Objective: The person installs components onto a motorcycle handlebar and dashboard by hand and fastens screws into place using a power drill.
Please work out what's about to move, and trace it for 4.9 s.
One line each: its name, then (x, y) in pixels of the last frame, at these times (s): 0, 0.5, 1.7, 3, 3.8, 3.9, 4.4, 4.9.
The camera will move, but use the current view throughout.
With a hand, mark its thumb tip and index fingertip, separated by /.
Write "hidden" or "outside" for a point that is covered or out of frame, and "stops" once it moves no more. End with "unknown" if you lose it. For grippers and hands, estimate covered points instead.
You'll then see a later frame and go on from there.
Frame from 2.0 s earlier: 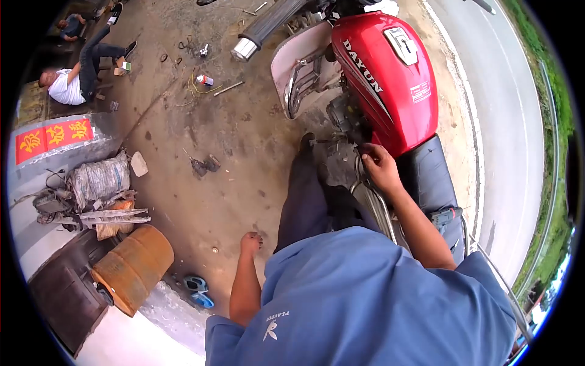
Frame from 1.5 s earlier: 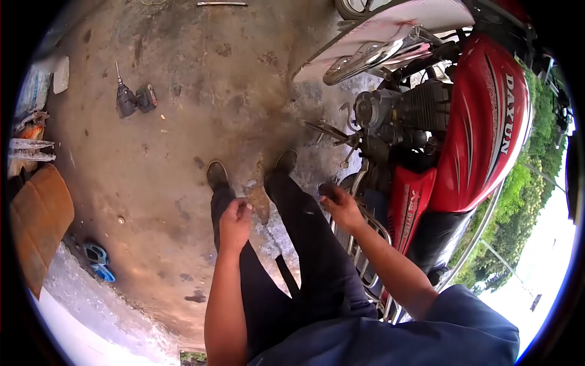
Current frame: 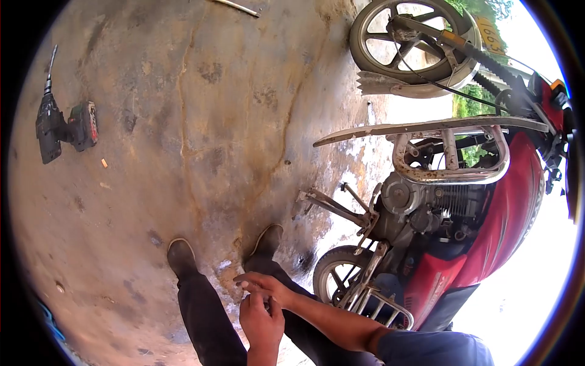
blue cordless drill with red collar: (444, 332) (444, 332) (444, 332) (521, 310) (532, 279) (534, 273) (545, 248) (557, 226)
small metal screw: hidden hidden (514, 307) hidden (561, 235) (562, 232) (559, 201) hidden
left hand: (274, 299)/(266, 298) (228, 338)/(229, 334) (515, 309)/(513, 303) unknown
right hand: (243, 284)/(237, 280) (381, 335)/(372, 322) (515, 305)/(512, 296) (530, 314)/(528, 308) (540, 285)/(539, 282) (542, 280)/(541, 276) (550, 257)/(550, 245) (562, 239)/(560, 233)

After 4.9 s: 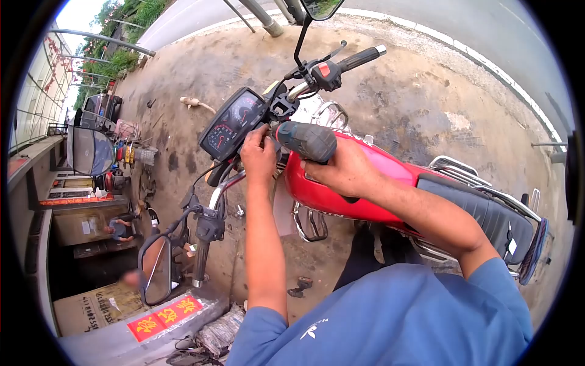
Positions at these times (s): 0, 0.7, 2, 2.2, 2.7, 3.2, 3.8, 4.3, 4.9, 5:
blue cordless drill with red collar: (309, 143) (288, 119) (282, 124) (281, 123) (286, 126) (312, 140) (293, 138) (284, 129) (375, 224) (398, 262)
motorcycle handlebar and dashboard assembly: (247, 137) (247, 137) (247, 137) (247, 137) (247, 137) (265, 140) (260, 136) (248, 139) (253, 146) (253, 146)
left hand: (265, 134)/(266, 125) (279, 135)/(283, 131) (274, 137)/(269, 138) (275, 139)/(271, 140) (269, 133)/(269, 133) (266, 134)/(284, 131) (266, 141)/(276, 120) (268, 179)/(271, 166) (263, 192)/(266, 183) (265, 210)/(266, 202)
right hand: (309, 166)/(309, 152) (287, 143)/(306, 135) (291, 150)/(303, 140) (289, 151)/(301, 142) (298, 154)/(310, 143) (317, 165)/(322, 155) (300, 162)/(309, 154) (288, 156)/(297, 144) (343, 269)/(350, 243) (362, 293)/(366, 274)

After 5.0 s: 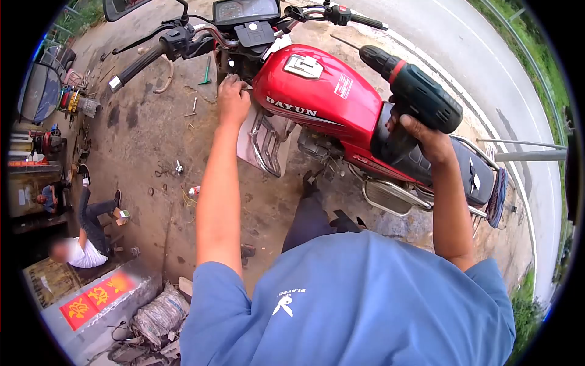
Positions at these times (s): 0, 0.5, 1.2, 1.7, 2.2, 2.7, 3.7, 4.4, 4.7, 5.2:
blue cordless drill with red collar: (419, 96) (387, 272) (323, 314) (271, 324) outside (233, 348) (256, 361) (217, 314) (161, 273) (110, 227)
left hand: (242, 94)/(244, 88) (272, 327)/(275, 328) (216, 314)/(217, 312) (220, 340)/(222, 338) (184, 319)/(185, 317) (172, 320)/(174, 320) (169, 323)/(172, 322) (142, 281)/(144, 281) (127, 251)/(133, 250) (111, 225)/(109, 222)
right hand: (398, 118)/(394, 104) (382, 282)/(385, 281) (318, 322)/(322, 319) (267, 326)/(271, 325) outside (227, 350)/(234, 352) (250, 365)/(254, 364) (213, 319)/(221, 319) (164, 283)/(165, 276) (118, 217)/(117, 203)

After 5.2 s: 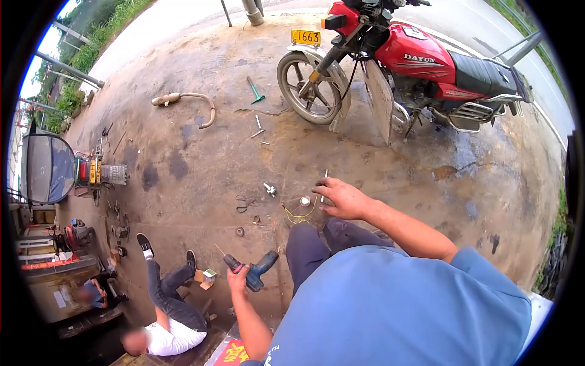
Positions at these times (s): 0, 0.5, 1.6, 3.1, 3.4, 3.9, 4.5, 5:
blue cordless drill with red collar: (247, 272) hidden hidden (255, 2) outside outside outside outside
motorcycle handlebar and dashboard assembly: hidden outside outside outside outside outside (376, 3) outside
left hand: (248, 267)/(241, 266) (284, 267)/(278, 267) (197, 97)/(194, 99) (256, 2)/(256, 3) outside (277, 1)/(278, 1) outside outside
right hand: (324, 209)/(315, 191) (375, 52)/(371, 32) outside outside outside/(384, 9) (390, 27)/(401, 37) (380, 38)/(394, 49) (271, 32)/(268, 41)

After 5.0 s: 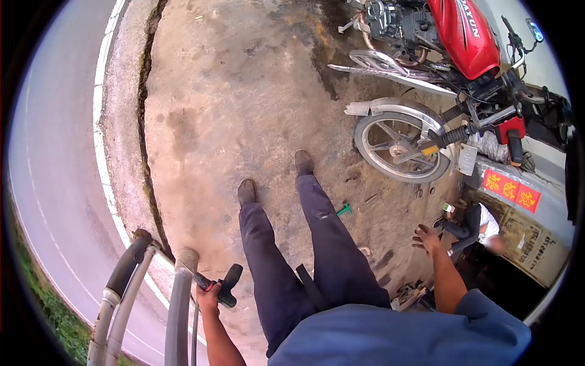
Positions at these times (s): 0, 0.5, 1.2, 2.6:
blue cordless drill with red collar: (217, 288) (229, 239) (290, 206) (290, 197)
left hand: (219, 285)/(209, 281) (246, 243)/(233, 242) (281, 227)/(276, 222) (272, 223)/(270, 219)
right hand: (418, 228)/(419, 225) (281, 265)/(268, 243) (291, 218)/(295, 196) (295, 204)/(294, 200)

